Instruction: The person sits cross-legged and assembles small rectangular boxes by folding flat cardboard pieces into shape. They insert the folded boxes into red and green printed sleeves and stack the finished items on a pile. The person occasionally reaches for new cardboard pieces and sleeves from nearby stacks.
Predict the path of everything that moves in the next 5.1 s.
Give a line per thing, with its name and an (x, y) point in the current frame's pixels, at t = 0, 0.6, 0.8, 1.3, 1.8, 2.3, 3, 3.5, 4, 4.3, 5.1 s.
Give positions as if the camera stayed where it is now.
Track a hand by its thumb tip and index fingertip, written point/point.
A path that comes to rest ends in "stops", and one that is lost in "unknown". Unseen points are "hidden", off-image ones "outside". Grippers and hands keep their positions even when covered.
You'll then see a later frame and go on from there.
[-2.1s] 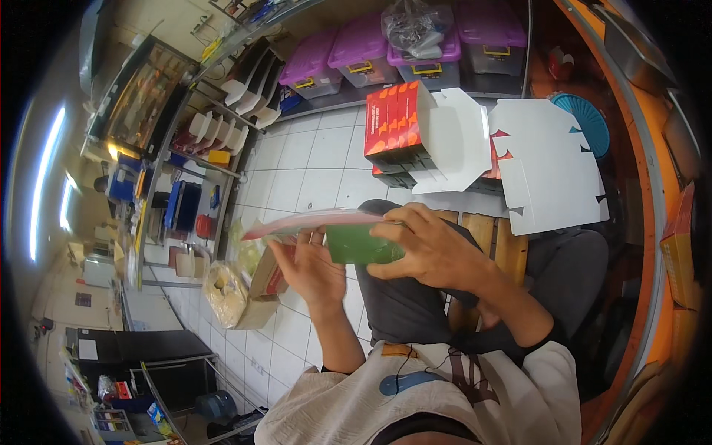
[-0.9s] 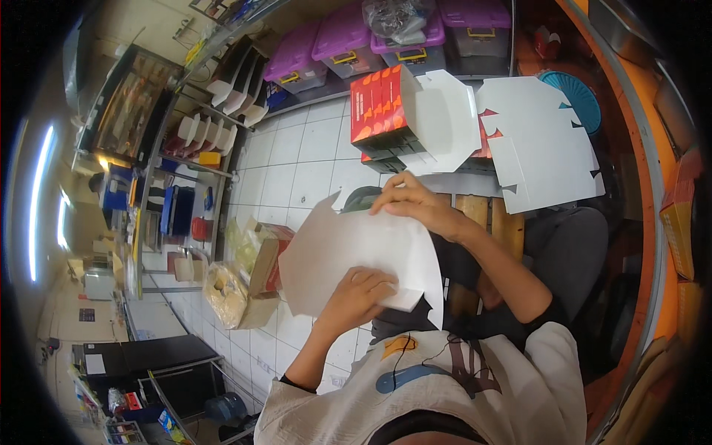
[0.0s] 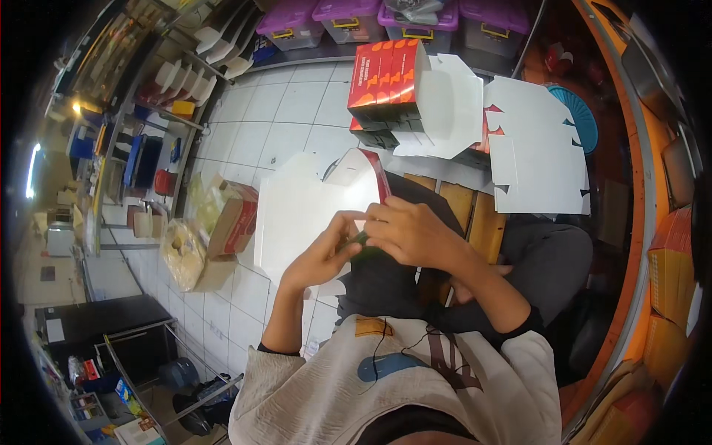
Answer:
red and green cardboard box: (323, 211) (346, 208) (342, 198) (383, 210) (532, 81) (469, 89) (460, 99) stops
red and green cardboard box: (536, 147) (536, 147) (536, 147) (536, 147) (536, 147) (536, 147) (536, 147) (536, 147) (558, 157) stops
left hand: (359, 245)/(366, 226) (312, 230)/(293, 216) (333, 241)/(312, 226) (337, 293)/(314, 231) (369, 83)/(380, 65) (415, 78)/(407, 58) (417, 79)/(406, 58) (412, 73)/(404, 52) (412, 63)/(402, 41) (488, 160)/(489, 152) (503, 143)/(518, 153)
right hand: (373, 243)/(384, 233) (388, 218)/(413, 226) (388, 243)/(418, 254) (381, 313)/(390, 271) (537, 149)/(538, 140) (439, 117)/(446, 115) (432, 124)/(427, 122) (484, 163)/(507, 147) (499, 183)/(513, 160) (531, 158)/(531, 159) (535, 159)/(530, 164)

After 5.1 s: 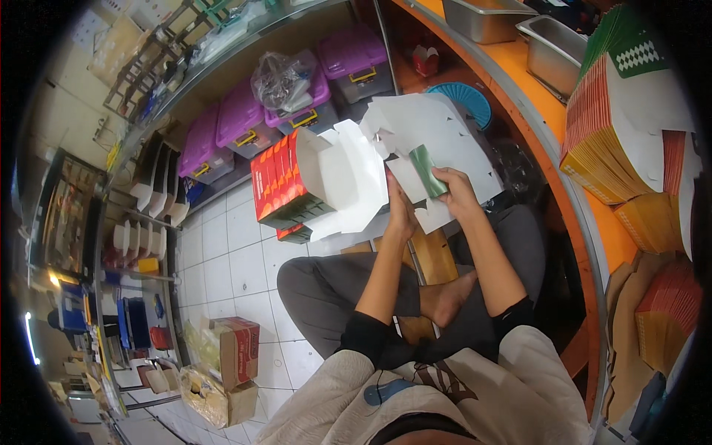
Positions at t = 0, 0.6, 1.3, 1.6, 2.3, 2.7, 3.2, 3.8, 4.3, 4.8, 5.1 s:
red and green cardboard box: (428, 156) (439, 152) (444, 116) (323, 171) (248, 283) (251, 323) (229, 339) (247, 312) (247, 315) (246, 315) (241, 313)
left hand: (398, 174)/(419, 171) (430, 181)/(438, 179) (442, 157)/(433, 151) (356, 227)/(364, 222) (308, 331)/(310, 321) (277, 345)/(256, 352) (248, 336)/(251, 326) (273, 324)/(281, 307) (214, 325)/(246, 312) (260, 330)/(262, 335) (251, 327)/(261, 329)
right hand: (433, 167)/(432, 174) (447, 166)/(438, 165) (471, 169)/(475, 167) (409, 191)/(421, 166) (341, 278)/(337, 252) (288, 333)/(296, 323) (303, 339)/(278, 331) (301, 337)/(276, 324) (339, 326)/(338, 321) (334, 325)/(332, 317) (301, 334)/(302, 326)

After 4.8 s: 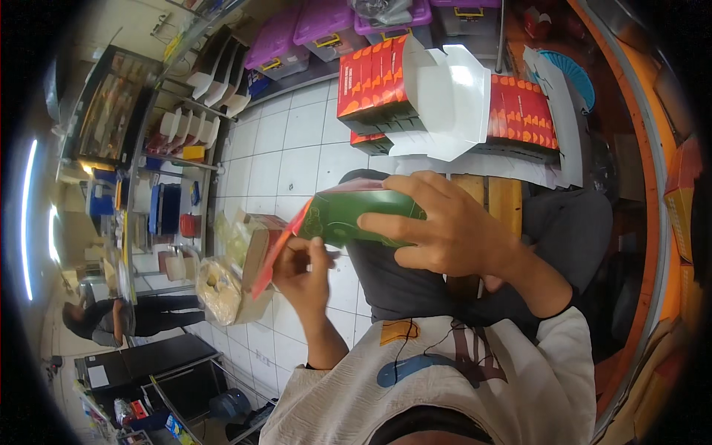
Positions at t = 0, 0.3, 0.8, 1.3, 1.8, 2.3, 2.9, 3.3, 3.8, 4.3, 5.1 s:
red and green cardboard box: (339, 220) (333, 214) (345, 223) (344, 216) (339, 202) (356, 213) (370, 194) (432, 142) (481, 79) (452, 75) (445, 79)
left hand: (314, 238)/(314, 244) (308, 234)/(318, 238) (371, 271)/(374, 259) (365, 242)/(372, 237) (318, 267)/(299, 257) (351, 239)/(327, 237) (390, 292)/(339, 246) (299, 228)/(304, 154) (418, 58)/(408, 38) (403, 60)/(393, 36) (401, 78)/(389, 49)
right hand: (408, 255)/(410, 246) (368, 256)/(372, 246) (395, 171)/(368, 157) (396, 229)/(401, 220) (394, 208)/(407, 209) (397, 224)/(422, 231) (360, 301)/(375, 287) (508, 224)/(504, 195) (475, 121)/(482, 115) (433, 112)/(443, 107) (436, 113)/(445, 106)

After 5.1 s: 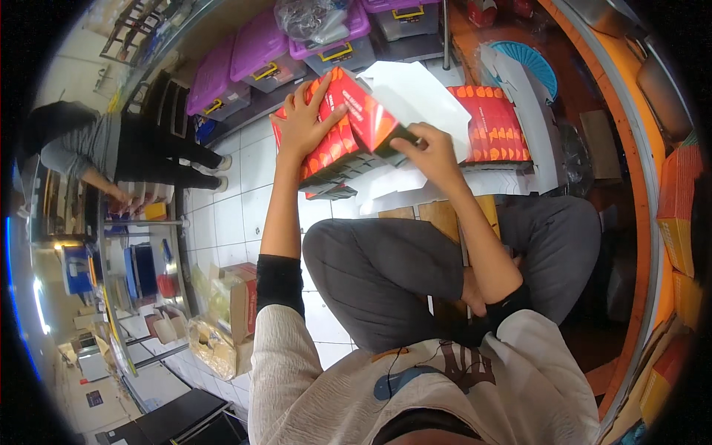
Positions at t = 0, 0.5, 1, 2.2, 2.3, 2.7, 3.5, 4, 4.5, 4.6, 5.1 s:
red and green cardboard box: (397, 145) (397, 145) (381, 122) (371, 128) (367, 129) (374, 132) (381, 126) hidden hidden hidden hidden
red and green cardboard box: (398, 117) (463, 99) (431, 98) (431, 98) (431, 98) (431, 98) (456, 74) (389, 120) (391, 119) (394, 116) (398, 121)
left hand: (347, 112)/(328, 79) (347, 108)/(329, 77) (343, 109)/(326, 81) (347, 141)/(325, 92) (346, 151)/(324, 97) (351, 151)/(326, 98) (355, 137)/(322, 96) (357, 147)/(327, 96) unknown
right hand: (392, 147)/(400, 136) (450, 124)/(463, 125) (372, 153)/(378, 136) (367, 148)/(367, 125) (362, 149)/(363, 130) (361, 158)/(357, 147) (460, 132)/(463, 121) (385, 146)/(391, 134) (386, 139)/(393, 128) (391, 141)/(397, 128) (376, 141)/(381, 133)

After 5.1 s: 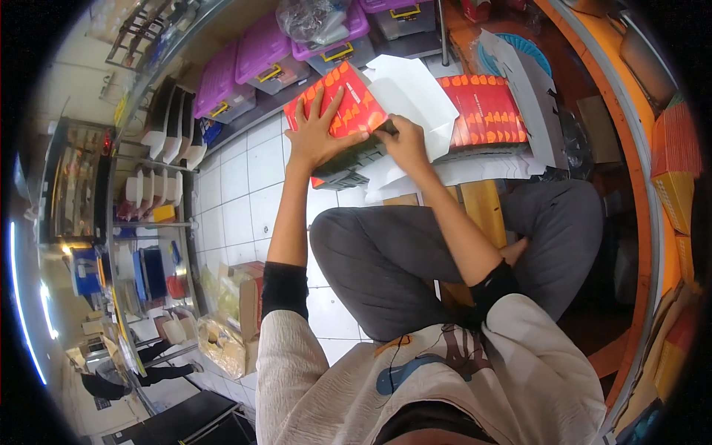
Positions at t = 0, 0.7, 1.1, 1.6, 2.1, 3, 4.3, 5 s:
red and green cardboard box: hidden (540, 99) (540, 99) (540, 99) (548, 106) (570, 60) (316, 243) (247, 300)
right hand: (379, 131)/(384, 124) (373, 140)/(376, 128) (503, 116)/(527, 102) (529, 127)/(525, 127) (514, 119)/(522, 115) (547, 126)/(545, 119) (370, 261)/(373, 245) (327, 269)/(301, 269)

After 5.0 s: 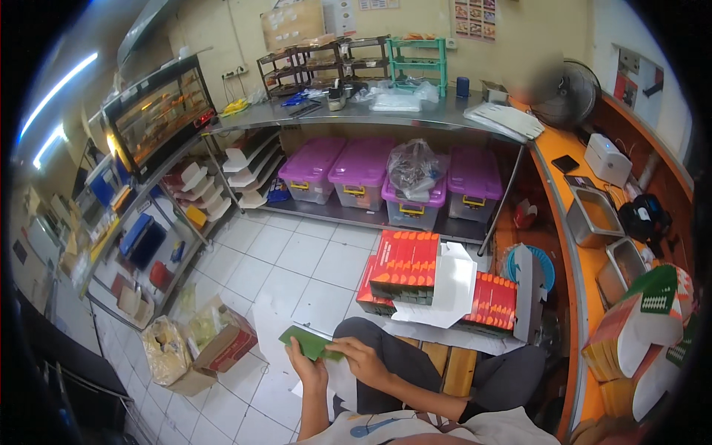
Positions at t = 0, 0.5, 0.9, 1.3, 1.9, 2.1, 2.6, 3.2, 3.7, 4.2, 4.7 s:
red and green cardboard box: (306, 339) (320, 312) (342, 309) (353, 305) (307, 308) (311, 299) (356, 309) (400, 325) (388, 332) (384, 341) (374, 328)
left hand: (291, 339)/(295, 336) (308, 323)/(317, 322) (322, 318)/(328, 317) (337, 318)/(344, 318) (281, 325)/(289, 321) (293, 313)/(299, 308) (271, 297)/(298, 300) (374, 326)/(373, 327) (368, 331)/(366, 325) (354, 347)/(349, 322) (385, 339)/(377, 323)
right hand: (346, 355)/(331, 345) (338, 356)/(327, 339) (338, 352)/(335, 332) (350, 345)/(351, 325) (320, 342)/(319, 327) (319, 328)/(317, 314) (378, 341)/(372, 341) (410, 351)/(412, 351) (410, 352)/(411, 357) (417, 345)/(396, 342) (421, 343)/(397, 340)

